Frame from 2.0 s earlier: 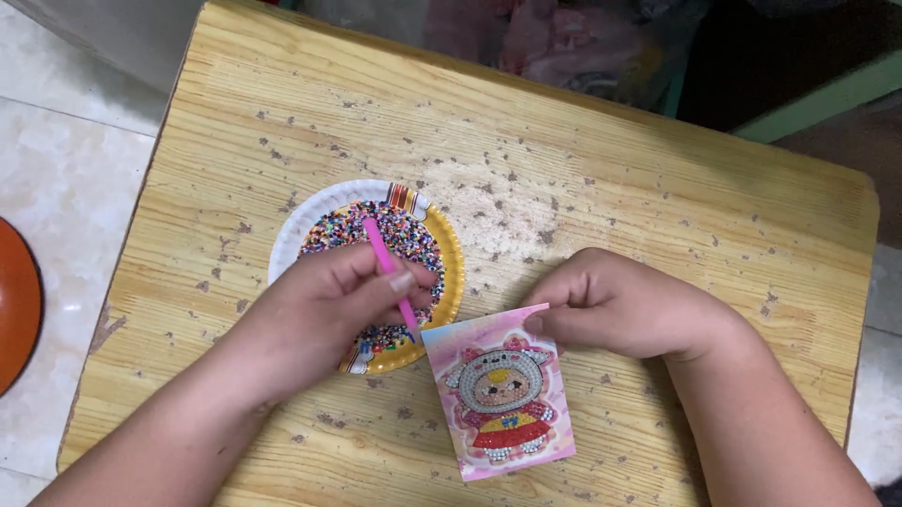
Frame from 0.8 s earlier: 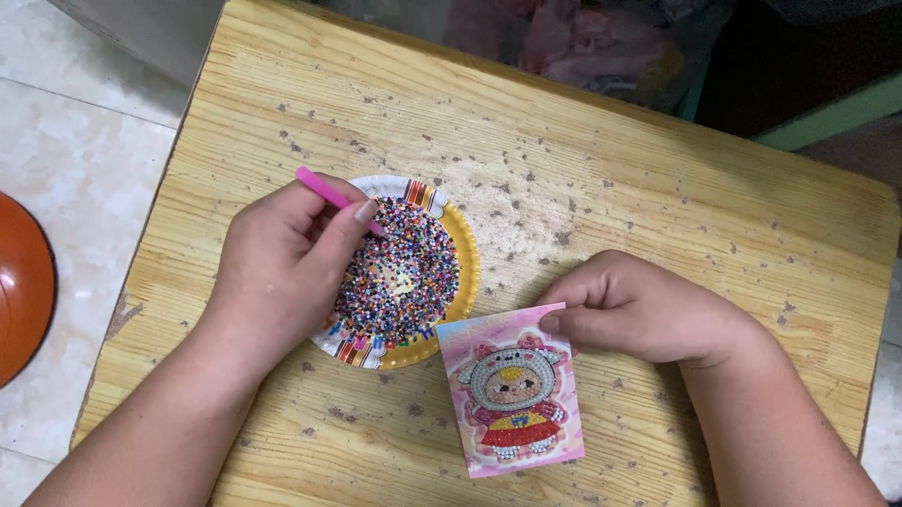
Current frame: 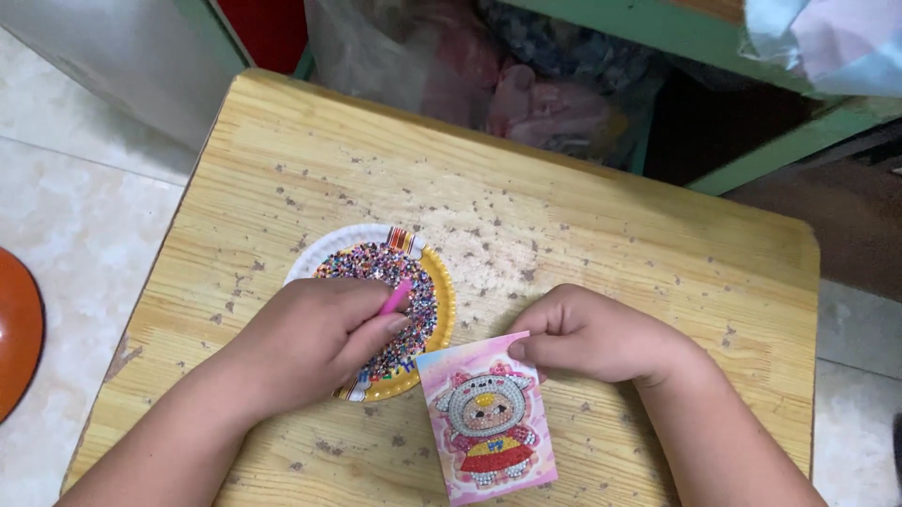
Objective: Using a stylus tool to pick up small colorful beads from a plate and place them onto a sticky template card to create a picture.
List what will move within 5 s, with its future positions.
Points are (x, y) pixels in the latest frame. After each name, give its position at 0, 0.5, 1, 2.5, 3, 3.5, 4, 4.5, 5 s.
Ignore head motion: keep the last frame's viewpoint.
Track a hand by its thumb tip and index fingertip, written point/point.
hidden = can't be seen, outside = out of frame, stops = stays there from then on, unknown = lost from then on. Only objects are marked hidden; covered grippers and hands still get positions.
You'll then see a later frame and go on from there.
pink stylus pen: (395, 300) (394, 297) (382, 291) (346, 262) (340, 254) (344, 254) (347, 255) (351, 252) (366, 259)
left hand: (400, 323)/(362, 335) (399, 317)/(390, 315) (391, 308)/(367, 324) (367, 273)/(380, 265) (364, 269)/(367, 256) (367, 274)/(367, 256) (371, 274)/(368, 261) (379, 270)/(377, 257) (388, 269)/(390, 265)

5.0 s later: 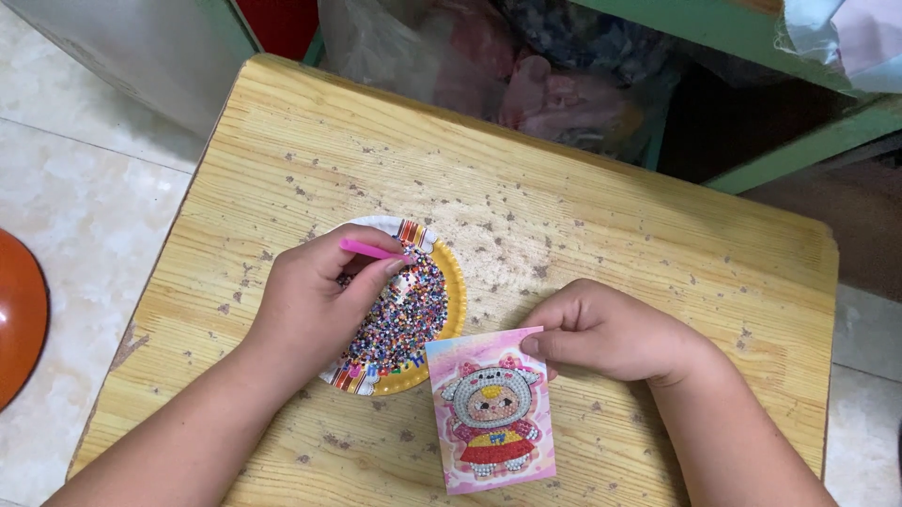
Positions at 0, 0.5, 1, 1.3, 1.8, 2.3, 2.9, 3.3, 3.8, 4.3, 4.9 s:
pink stylus pen: (376, 252) (377, 249) (379, 249) (373, 244) (376, 247) (379, 248) (353, 232) (374, 246) (380, 252) (366, 242) (366, 239)
left hand: (398, 263)/(401, 258) (402, 262)/(403, 254) (403, 262)/(404, 254) (393, 257)/(396, 250) (400, 261)/(401, 253) (402, 264)/(404, 256) (374, 243)/(376, 237) (397, 262)/(397, 257) (401, 258)/(408, 244) (381, 257)/(388, 250) (378, 247)/(382, 239)
right hand: (523, 348)/(516, 368) (523, 349)/(517, 368) (523, 348)/(516, 368) (522, 347)/(518, 367) (521, 348)/(521, 367) (522, 348)/(514, 366) (520, 348)/(515, 367) (520, 347)/(512, 365) (528, 345)/(501, 355) stops

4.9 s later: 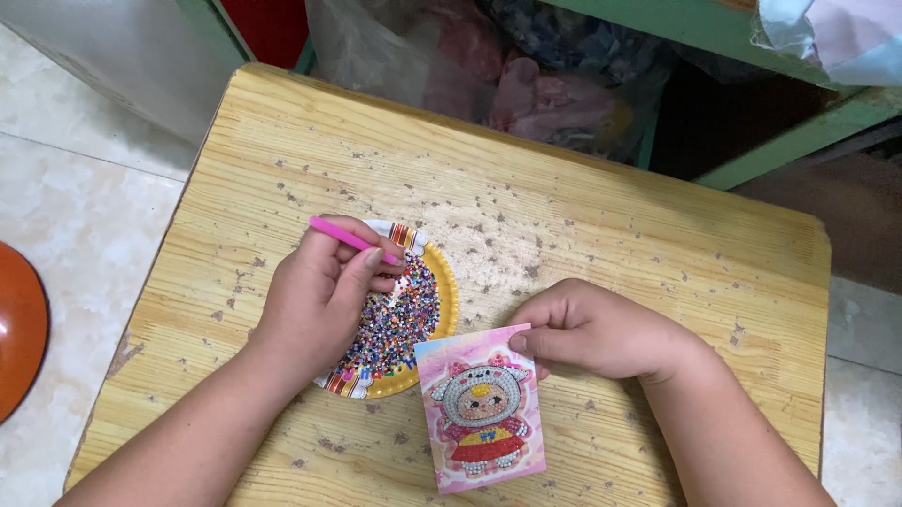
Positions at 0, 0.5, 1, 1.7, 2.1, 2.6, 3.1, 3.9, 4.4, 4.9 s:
pink stylus pen: (357, 242) (370, 253) (368, 253) (338, 264) (353, 293) (408, 330) (444, 361) (446, 360) (420, 341) (351, 254)
pink cartoon template card: (481, 408) (480, 408) (479, 408) (469, 392) (463, 378) (465, 370) (463, 369) (462, 370) (467, 376) (473, 402)
left hand: (369, 250)/(373, 242) (387, 254)/(394, 246) (387, 257)/(393, 245) (361, 273)/(371, 262) (377, 303)/(385, 291) (435, 344)/(446, 329) (463, 370)/(484, 350) (467, 371)/(480, 346) (446, 348)/(455, 331) (375, 266)/(382, 256)
right hand: (518, 346)/(495, 355) (519, 344)/(494, 352) (518, 347)/(495, 356) (503, 332)/(482, 343) (503, 321)/(494, 336) (506, 316)/(495, 334) (502, 314)/(496, 333) (501, 315)/(492, 333) (503, 321)/(496, 342) (509, 346)/(504, 363)

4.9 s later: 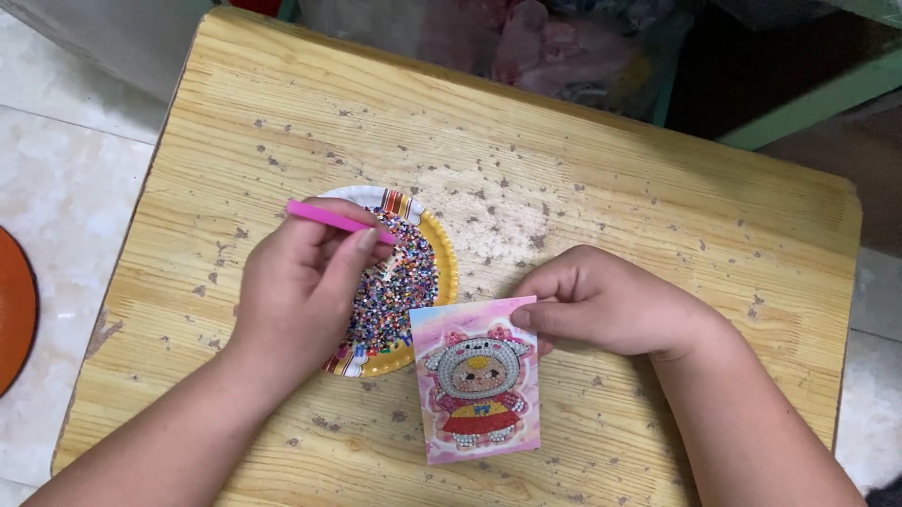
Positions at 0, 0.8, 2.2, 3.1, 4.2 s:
pink stylus pen: (342, 224) (368, 233) (455, 395) (458, 384) (328, 231)
left hand: (369, 237)/(377, 226) (387, 247)/(391, 238) (472, 384)/(500, 364) (474, 373)/(502, 360) (352, 239)/(362, 231)
right hand: (515, 321)/(510, 339) (514, 322)/(510, 341) (508, 302)/(513, 327) (507, 302)/(518, 329) (516, 326)/(508, 349)

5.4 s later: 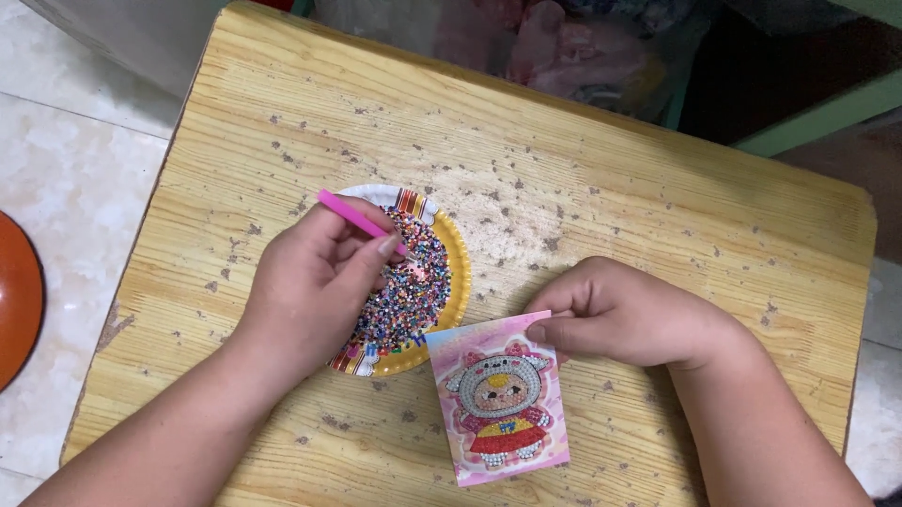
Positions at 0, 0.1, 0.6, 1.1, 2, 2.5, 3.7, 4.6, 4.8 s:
pink stylus pen: (365, 224) (358, 219) (394, 251) (362, 219) (400, 240) (412, 246) (485, 378) (490, 379) (493, 381)
pink cartoon template card: (498, 397) (497, 397) (497, 398) (499, 397) (497, 397) (498, 396) (491, 374) stops
left hand: (391, 245)/(392, 233) (380, 237)/(384, 222) (412, 270)/(416, 269) (388, 234)/(387, 225) (423, 260)/(427, 252) (433, 264)/(437, 256) (505, 376)/(523, 364) stops
right hand: (529, 337)/(521, 356) (530, 336)/(523, 356) (528, 336)/(518, 355) (529, 335)/(522, 356) (530, 337)/(513, 352) (530, 335)/(521, 353) (522, 310)/(512, 331) stops

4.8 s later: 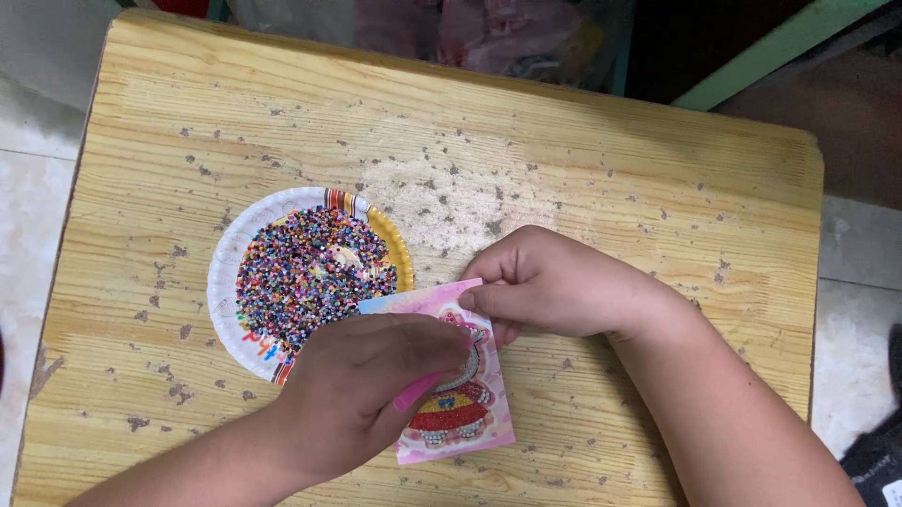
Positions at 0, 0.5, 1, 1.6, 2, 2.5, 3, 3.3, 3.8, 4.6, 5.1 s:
pink stylus pen: (424, 383) (419, 375) (423, 371) (424, 360) (361, 350) (312, 296) (302, 288) (297, 283) (305, 289) (304, 280) (281, 274)
pink cartoon template card: (440, 370) (437, 370) (439, 371) (441, 373) (439, 369) (434, 353) (409, 336) (407, 332) (412, 329) (416, 331) (427, 379)
left hand: (441, 377)/(460, 362) (441, 363)/(460, 350) (445, 365)/(461, 350) (448, 358)/(462, 345) (388, 353)/(409, 344) (349, 297)/(359, 296) (344, 288)/(328, 326) (341, 281)/(333, 315) (347, 285)/(336, 320) (345, 277)/(328, 315) (326, 267)/(334, 308)
right hand: (465, 301)/(458, 324) (463, 302)/(464, 325) (466, 300)/(468, 324) (466, 300)/(474, 323) (465, 297)/(458, 317) (465, 279)/(454, 295) (462, 272)/(446, 281) (460, 292)/(439, 284) (459, 285)/(450, 287) (459, 309)/(437, 284) (463, 315)/(453, 329)

